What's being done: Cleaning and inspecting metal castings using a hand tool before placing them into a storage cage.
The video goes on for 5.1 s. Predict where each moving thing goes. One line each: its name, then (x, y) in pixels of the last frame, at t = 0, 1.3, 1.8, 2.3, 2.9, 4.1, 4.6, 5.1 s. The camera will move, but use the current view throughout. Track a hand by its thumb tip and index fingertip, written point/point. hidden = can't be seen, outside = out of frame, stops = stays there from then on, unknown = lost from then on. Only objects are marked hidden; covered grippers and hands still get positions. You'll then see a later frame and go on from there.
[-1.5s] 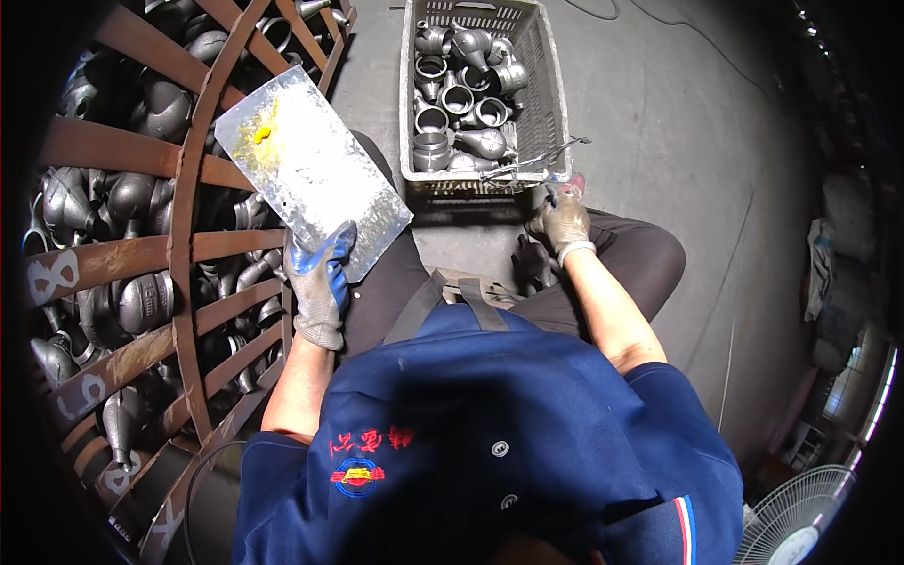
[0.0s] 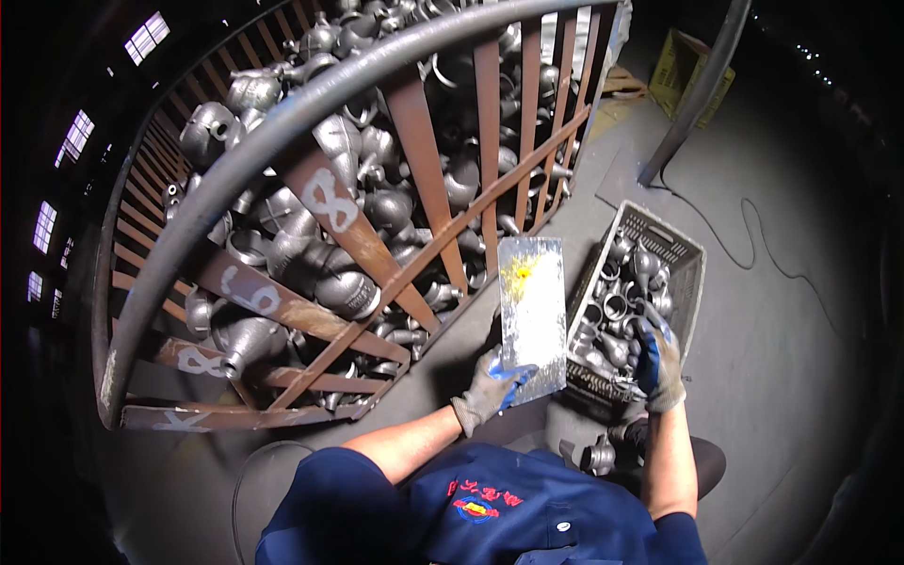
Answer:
thin pointed hand tool: (643, 318) (502, 117) (499, 107) (499, 95) (516, 92) (505, 98) (497, 124) (523, 77)
left hand: (522, 371)/(524, 346) (528, 364)/(527, 340) (532, 363)/(523, 340) (538, 370)/(542, 354) (530, 359)/(536, 351) (524, 361)/(533, 340) (524, 362)/(530, 350) (520, 363)/(521, 352)
right hand: (641, 322)/(638, 300) (488, 119)/(495, 100) (481, 113)/(492, 91) (489, 98)/(494, 80) (498, 98)/(501, 87) (501, 95)/(510, 79) (504, 119)/(512, 99) (525, 70)/(523, 59)

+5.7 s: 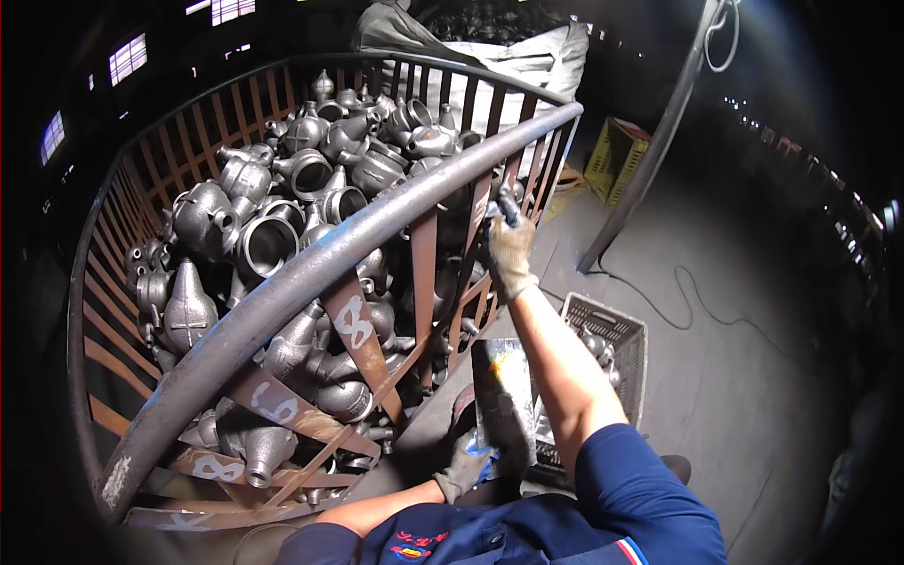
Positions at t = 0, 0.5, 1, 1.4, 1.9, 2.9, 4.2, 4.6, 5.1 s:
rectangular metal plate with yellow paint: (503, 404) (505, 404) (498, 403) (499, 406) (504, 406) (498, 406) (482, 407) (477, 412) (473, 409)
thin pointed hand tool: (494, 205) (494, 207) (490, 204) (507, 191) (516, 190) (489, 216) (516, 291) (493, 277) (495, 270)
left hand: (498, 447)/(497, 436) (499, 448)/(497, 438) (497, 444)/(497, 441) (495, 448)/(496, 443) (497, 448)/(498, 437) (491, 450)/(489, 443) (482, 452)/(480, 431) (478, 456)/(475, 435) (472, 456)/(470, 433)
right hand: (497, 203)/(499, 193) (494, 203)/(499, 193) (499, 199)/(504, 185) (504, 191)/(503, 181) (514, 199)/(520, 185) (491, 212)/(498, 202) (515, 289)/(516, 279) (490, 273)/(489, 266) (497, 266)/(491, 269)

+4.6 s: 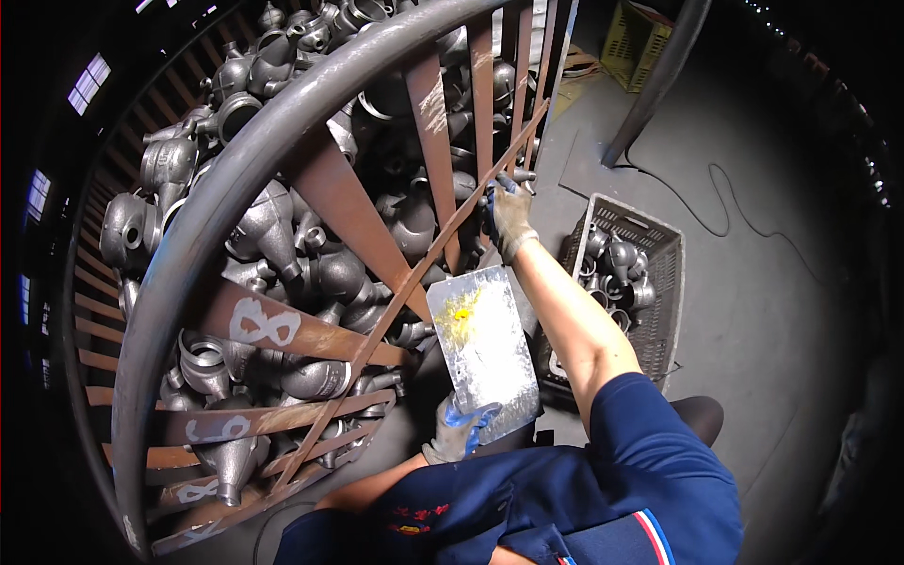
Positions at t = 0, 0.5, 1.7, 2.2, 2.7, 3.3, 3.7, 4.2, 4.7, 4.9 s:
rectangular metal plate with yellow paint: (483, 356) (478, 353) (464, 355) (468, 355) (468, 352) (460, 351) (465, 352) stops
thin pointed hand tool: (493, 185) (493, 177) (475, 196) (485, 191) (502, 172) (485, 152) (470, 154) (493, 134) stops
left hand: (487, 410)/(483, 383) (480, 411)/(477, 383) (469, 412)/(463, 382) (470, 411)/(465, 382) (472, 415)/(467, 385) (468, 408)/(462, 382) (471, 402)/(468, 379) stops
right hand: (487, 181)/(487, 172) (494, 172)/(488, 177) (480, 189)/(478, 176) (483, 183)/(483, 171) (491, 173)/(493, 163) (475, 152)/(487, 134) (470, 144)/(477, 125) (481, 135)/(487, 115) stops

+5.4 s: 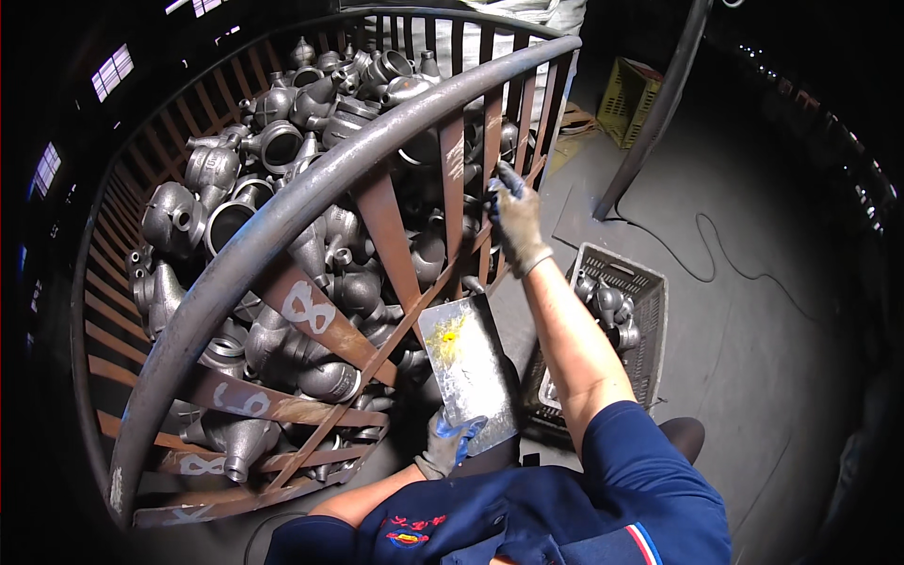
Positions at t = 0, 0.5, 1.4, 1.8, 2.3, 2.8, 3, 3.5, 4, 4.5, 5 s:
rectangular metal plate with yellow paint: (470, 374) (471, 372) (471, 372) (469, 372) (472, 372) (471, 373) (469, 372) (475, 372) (477, 370) (485, 361) (489, 364)
thin pointed hand tool: (496, 178) (503, 174) (500, 176) (500, 182) (506, 182) (504, 179) (502, 179) (508, 177) (506, 182) (493, 221) (460, 141)
left hand: (469, 421)/(469, 402) (475, 418)/(472, 400) (474, 419)/(474, 401) (473, 419)/(472, 402) (475, 420)/(472, 399) (473, 417)/(472, 400) (472, 417)/(471, 401) (475, 418)/(473, 400) (483, 420)/(480, 399) (485, 409)/(481, 388) (500, 411)/(481, 381)
right hand: (492, 179)/(500, 159) (501, 187)/(503, 173) (492, 181)/(498, 169) (498, 187)/(508, 170) (495, 188)/(511, 166) (498, 180)/(504, 162) (499, 181)/(502, 162) (506, 179)/(504, 162) (506, 187)/(511, 168) (502, 241)/(493, 212) (460, 185)/(448, 142)

